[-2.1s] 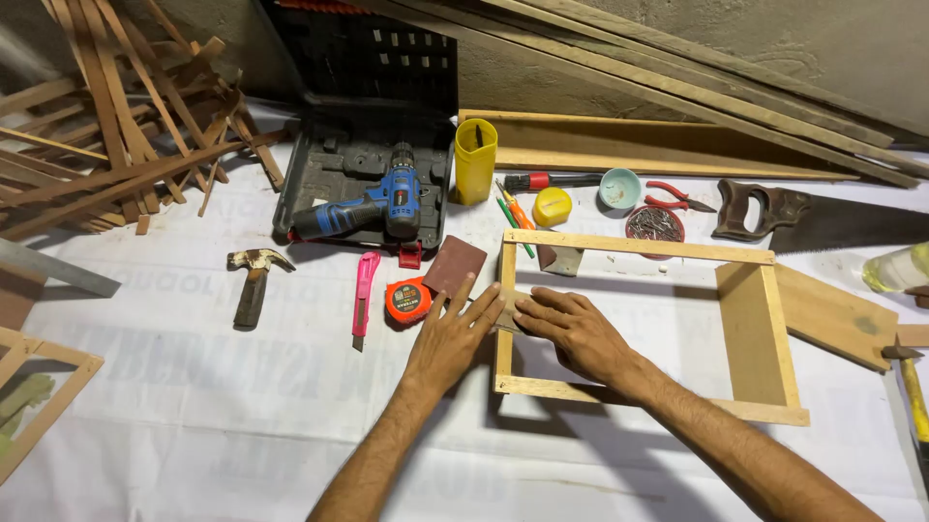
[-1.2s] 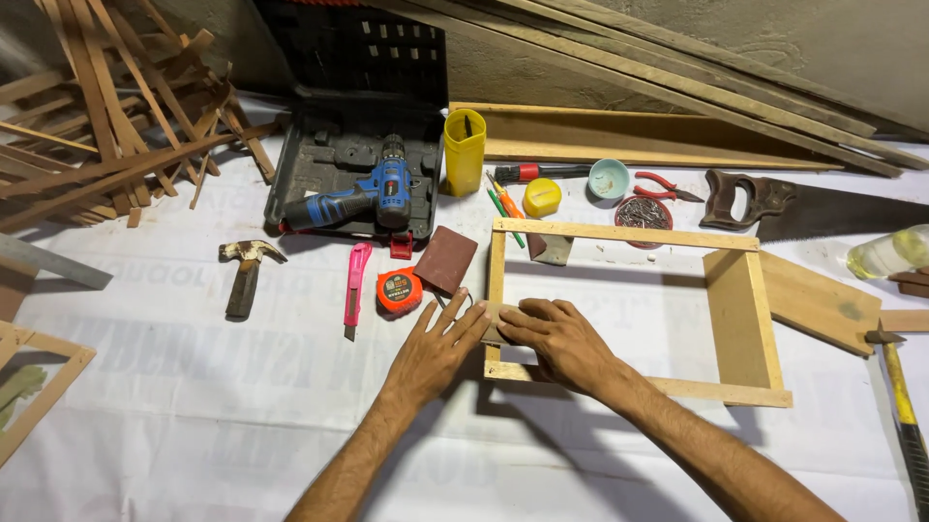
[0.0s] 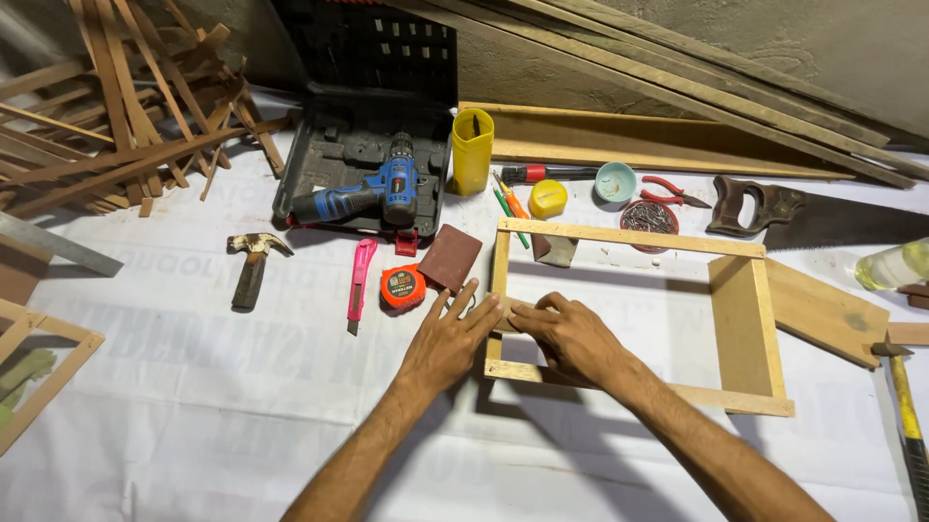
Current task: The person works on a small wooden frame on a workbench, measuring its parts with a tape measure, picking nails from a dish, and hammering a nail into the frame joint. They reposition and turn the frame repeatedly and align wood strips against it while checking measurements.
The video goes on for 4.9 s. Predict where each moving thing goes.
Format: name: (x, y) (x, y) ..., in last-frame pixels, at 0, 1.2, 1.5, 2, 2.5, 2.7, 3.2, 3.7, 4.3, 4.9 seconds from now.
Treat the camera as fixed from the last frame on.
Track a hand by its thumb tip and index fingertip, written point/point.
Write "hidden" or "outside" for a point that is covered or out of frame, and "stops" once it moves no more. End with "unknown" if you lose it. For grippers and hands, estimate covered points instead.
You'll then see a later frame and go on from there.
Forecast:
folded tan sandpaper: (508, 313) (448, 293) (399, 307) (395, 342) stops
orange tape measure: (402, 286) (402, 286) (402, 286) (402, 286) (412, 274) (403, 278) (491, 287) (706, 321) (672, 271) (661, 250)
left hand: (471, 331)/(499, 305) (412, 295)/(410, 286) (360, 307)/(352, 298) (375, 315)/(354, 292) (422, 298)/(404, 254) (414, 304)/(399, 261) (518, 316)/(471, 252) (607, 320)/(586, 282) (508, 229)/(501, 223) (504, 229)/(494, 221)
right hand: (546, 340)/(514, 318) (455, 294)/(465, 294) (401, 311)/(415, 309) (424, 287)/(423, 270) (447, 285)/(433, 267) (430, 275)/(421, 247) (477, 335)/(476, 256) (679, 338)/(665, 300) (653, 271)/(646, 259) (644, 254)/(643, 246)

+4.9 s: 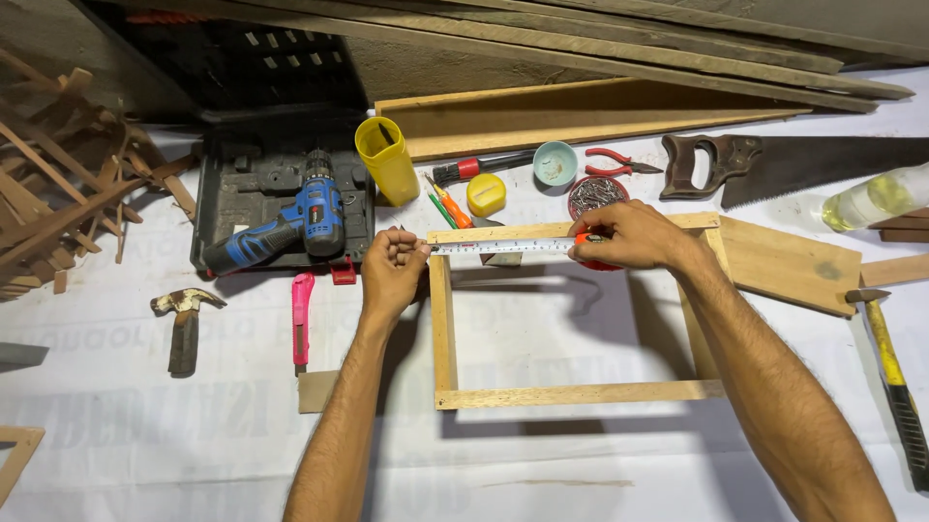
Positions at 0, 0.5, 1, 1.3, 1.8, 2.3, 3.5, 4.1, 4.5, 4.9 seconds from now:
orange tape measure: (594, 246) (699, 236) (788, 211) (775, 212) (771, 223) (588, 262) (335, 313) (329, 313) (337, 321) (337, 321)
left hand: (426, 246)/(414, 239) (487, 224)/(476, 218) (580, 214)/(565, 208) (581, 215)/(565, 210) (627, 226)/(605, 212) (562, 310)/(539, 281) (316, 329)/(287, 314) (316, 330)/(298, 314) (473, 318)/(459, 301) (619, 318)/(606, 288)
right hand: (576, 254)/(578, 240) (682, 243)/(672, 224) (771, 231)/(770, 203) (767, 229)/(760, 200) (775, 251)/(759, 210) (584, 321)/(572, 254) (330, 334)/(323, 302) (375, 345)/(362, 312) (521, 335)/(522, 294) (695, 326)/(699, 293)

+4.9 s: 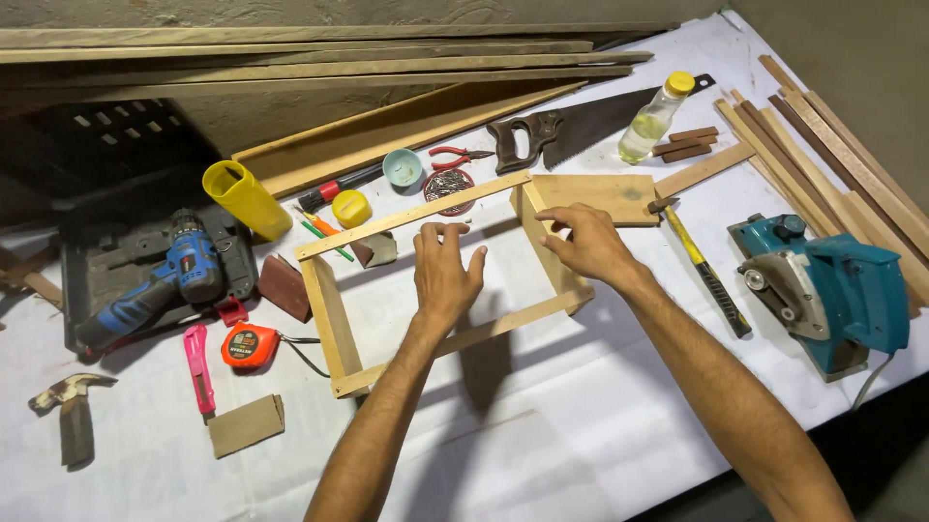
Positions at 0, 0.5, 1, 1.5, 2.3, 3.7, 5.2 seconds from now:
wooden frame: (440, 281) (440, 281) (440, 281) (440, 281) (440, 281) (440, 281) (462, 280)
left hand: (483, 251)/(465, 230) (505, 255)/(481, 236) (493, 264)/(471, 242) (446, 200)/(434, 194) (445, 202)/(445, 200) (510, 189)/(517, 186) (333, 324)/(304, 335)
right hand: (543, 241)/(539, 216) (583, 250)/(576, 222) (578, 255)/(573, 224) (531, 186)/(532, 165) (499, 163)/(496, 170) (567, 192)/(549, 187) (591, 273)/(608, 274)

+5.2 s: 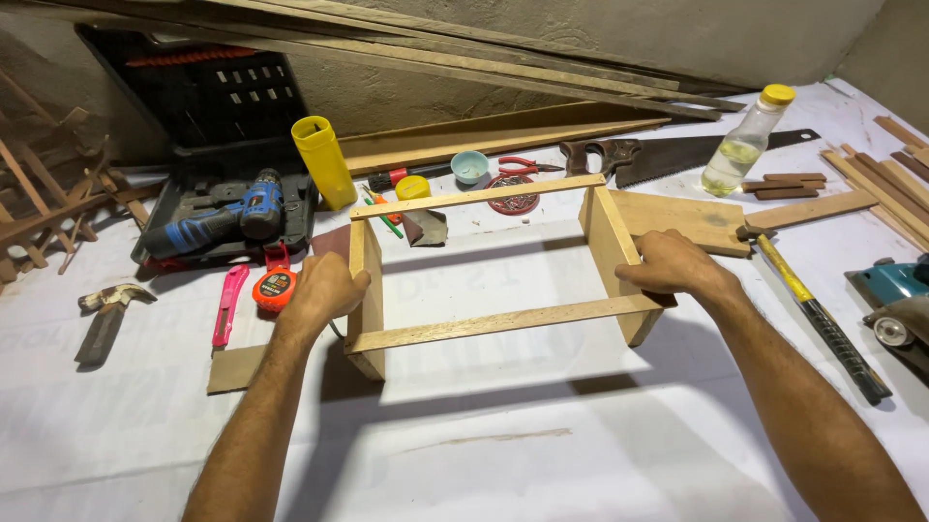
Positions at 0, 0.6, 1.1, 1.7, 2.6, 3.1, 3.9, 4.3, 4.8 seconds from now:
wooden frame: (496, 264) (508, 274) (491, 287) stops
small metal nail: hidden hidden hidden hidden hidden hidden (524, 117) (588, 82) (630, 136)
left hand: (366, 275)/(338, 283) (374, 258)/(359, 270) (451, 205)/(455, 185) (581, 158)/(571, 140) (481, 202)/(482, 199) (495, 210)/(494, 205) (514, 115)/(516, 124) (580, 80)/(572, 88) (619, 135)/(614, 135)
right hand: (628, 272)/(647, 280) (639, 284)/(661, 282) (637, 214)/(648, 211) (602, 161)/(587, 168) (529, 179)/(528, 183) (527, 191)/(528, 194) (548, 136)/(535, 142) (613, 79)/(593, 94) (653, 119)/(644, 140)

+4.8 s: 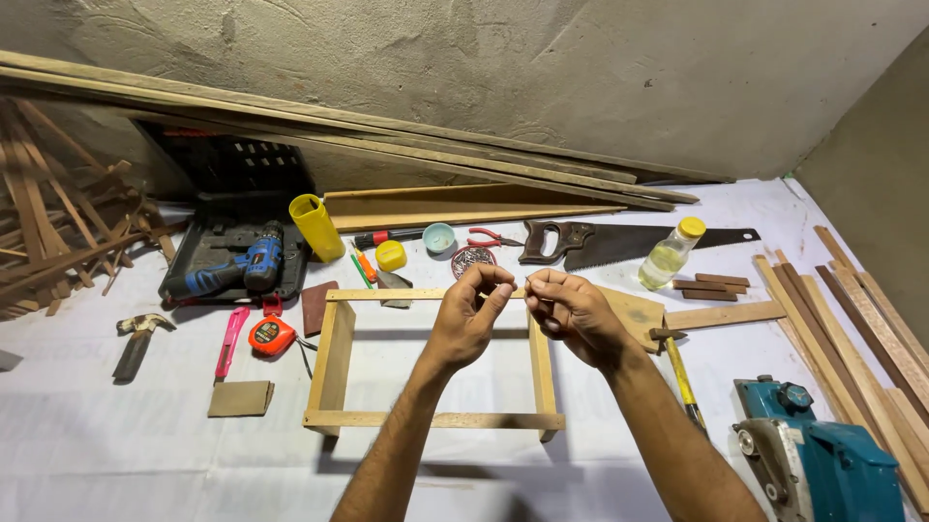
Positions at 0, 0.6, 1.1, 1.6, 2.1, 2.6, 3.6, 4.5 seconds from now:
wooden frame: (434, 360) (434, 360) (434, 360) (454, 354) (453, 358) (456, 351) (459, 357) (444, 359)
small metal nail: (520, 289) (526, 303) (541, 345) hidden hidden hidden hidden hidden
left hand: (509, 289)/(510, 284) (523, 305)/(521, 301) (539, 345)/(537, 343) (541, 388)/(535, 380) (543, 395)/(535, 385) (545, 389)/(539, 385) (544, 393)/(539, 387) (354, 376)/(353, 374)
right hand: (538, 279)/(531, 293) (540, 296)/(536, 315) (592, 353)/(592, 363) (552, 370)/(574, 361) (557, 371)/(568, 380) (560, 365)/(571, 373) (562, 373)/(569, 371) (539, 349)/(546, 321)

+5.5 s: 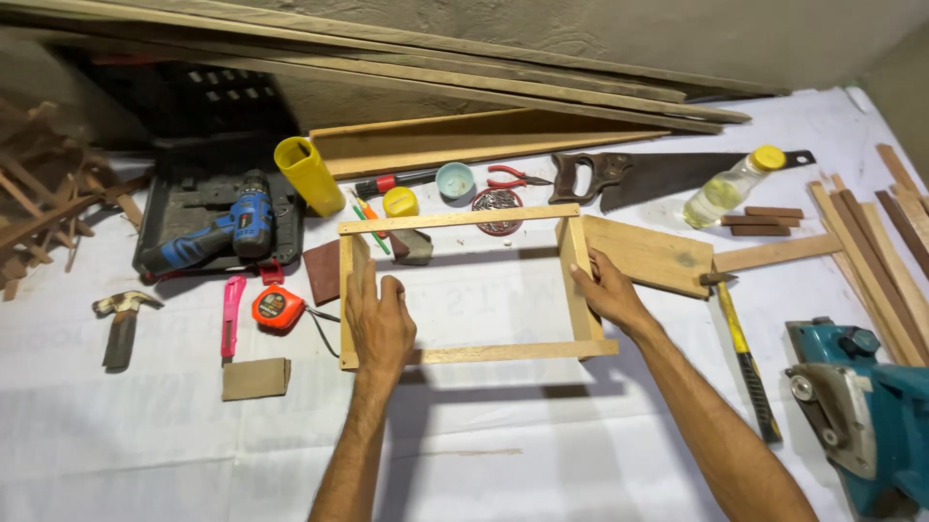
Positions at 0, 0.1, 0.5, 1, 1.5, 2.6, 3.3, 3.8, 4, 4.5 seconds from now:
wooden frame: (472, 287) (475, 287) (488, 283) (494, 280) (508, 275) (532, 290) (532, 290) (532, 290) (532, 290) (502, 285)
yellow and black handled hammer: (742, 351) (742, 351) (742, 351) (742, 351) (742, 351) (742, 351) (745, 322) (772, 330) (732, 331) (662, 332)
small metal nail: hidden hidden hidden hidden hidden (706, 289) (716, 300) (638, 308) (609, 307) (604, 308)
left hand: (400, 293)/(395, 287) (457, 294)/(454, 286) (575, 311)/(569, 305) (570, 304)/(563, 300) (569, 304)/(563, 302) (712, 293)/(708, 277) (719, 302)/(714, 298) (642, 309)/(635, 306) (610, 309)/(603, 304) (601, 308)/(596, 304)
right hand: (572, 270)/(580, 250) (581, 272)/(585, 258) (583, 296)/(590, 288) (588, 292)/(595, 306) (593, 294)/(590, 297) (762, 329)/(762, 332) (738, 318)/(748, 319) (746, 305)/(747, 323) (699, 311)/(696, 317) (624, 315)/(628, 324)

